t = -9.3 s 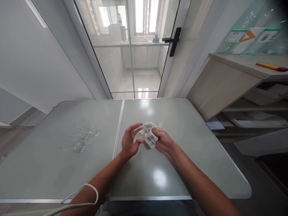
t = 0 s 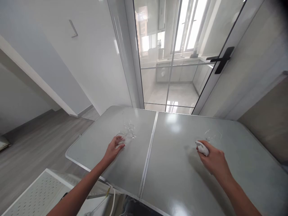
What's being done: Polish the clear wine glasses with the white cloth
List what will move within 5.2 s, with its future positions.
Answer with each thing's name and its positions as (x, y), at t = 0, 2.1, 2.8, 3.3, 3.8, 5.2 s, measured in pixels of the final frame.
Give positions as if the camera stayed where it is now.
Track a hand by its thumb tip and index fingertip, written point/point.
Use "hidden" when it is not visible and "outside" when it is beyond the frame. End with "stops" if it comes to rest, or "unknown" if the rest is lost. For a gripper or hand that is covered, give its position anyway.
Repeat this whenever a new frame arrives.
white cloth: (202, 148) (172, 142) (180, 163) (175, 161) (180, 156) (192, 153)
clear wine glass: (121, 140) (164, 148) (166, 163) (169, 159) (172, 161) (170, 156)
left hand: (124, 145)/(121, 138) (164, 152)/(164, 142) (165, 174)/(168, 164) (168, 165)/(170, 155) (166, 162)/(170, 161) (165, 157)/(170, 157)
right hand: (198, 149)/(196, 144) (173, 156)/(172, 154) (166, 172)/(165, 158) (179, 169)/(180, 154) (175, 167)/(175, 158) (203, 165)/(197, 163)

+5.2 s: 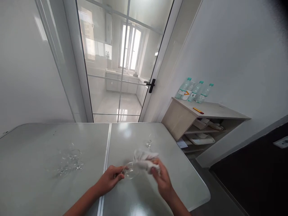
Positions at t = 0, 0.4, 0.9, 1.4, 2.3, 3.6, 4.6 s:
white cloth: (145, 161) (134, 178) (129, 188) (132, 184) hidden hidden (138, 177)
clear wine glass: (129, 171) (129, 181) (131, 178) (131, 181) (128, 172) (129, 162) (129, 167)
left hand: (125, 176)/(128, 173) (124, 183)/(123, 186) (125, 179)/(125, 180) (125, 180)/(124, 184) (123, 175)/(123, 176) (125, 168)/(118, 178) (123, 172)/(122, 170)
right hand: (154, 167)/(150, 167) (136, 180)/(133, 169) (133, 181)/(128, 180) (134, 179)/(129, 179) unknown

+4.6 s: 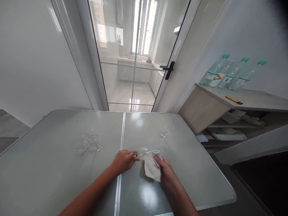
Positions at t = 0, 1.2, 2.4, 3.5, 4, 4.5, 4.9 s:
white cloth: (152, 165) (143, 152) (140, 161) (154, 155) (157, 159) (147, 157) (147, 158)
clear wine glass: (144, 154) (139, 152) (135, 153) (140, 150) (146, 155) (142, 157) (143, 158)
left hand: (137, 158)/(136, 156) (139, 151)/(141, 147) (138, 158)/(135, 144) (139, 159)/(135, 144) (143, 163)/(140, 149) (142, 166)/(142, 149) (139, 164)/(141, 148)
right hand: (155, 155)/(151, 156) (150, 152)/(144, 143) (140, 163)/(139, 162) (162, 153)/(157, 151) (159, 156)/(160, 152) (145, 165)/(146, 147) (148, 165)/(146, 160)

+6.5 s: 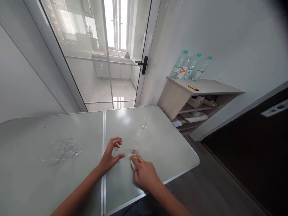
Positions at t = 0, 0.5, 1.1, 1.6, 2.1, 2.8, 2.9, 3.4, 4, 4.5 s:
white cloth: (133, 163) (157, 144) (160, 138) (147, 153) (152, 156) (159, 148) (151, 149) (141, 136) (132, 146) (138, 160)
clear wine glass: (135, 149) (159, 128) (157, 123) stops
clear wine glass: (73, 149) (73, 149) (73, 149) (73, 149) (71, 150) (122, 143) (121, 144) (124, 148) (128, 154) (131, 169)
left hand: (124, 153)/(122, 142) (120, 149)/(122, 146) (68, 171)/(70, 169) (80, 163)/(70, 159) (82, 151)/(72, 150) (121, 146)/(121, 145) (122, 148)/(121, 147) (124, 154)/(122, 148) (128, 160)/(126, 152) (128, 166)/(127, 173)
right hand: (138, 171)/(131, 156) (160, 143)/(155, 135) (162, 137)/(159, 130) (144, 153)/(148, 149) (154, 156)/(156, 154) (159, 143)/(156, 143) (156, 143)/(158, 147) (148, 144)/(149, 146) (136, 159)/(134, 150) (139, 183)/(130, 162)

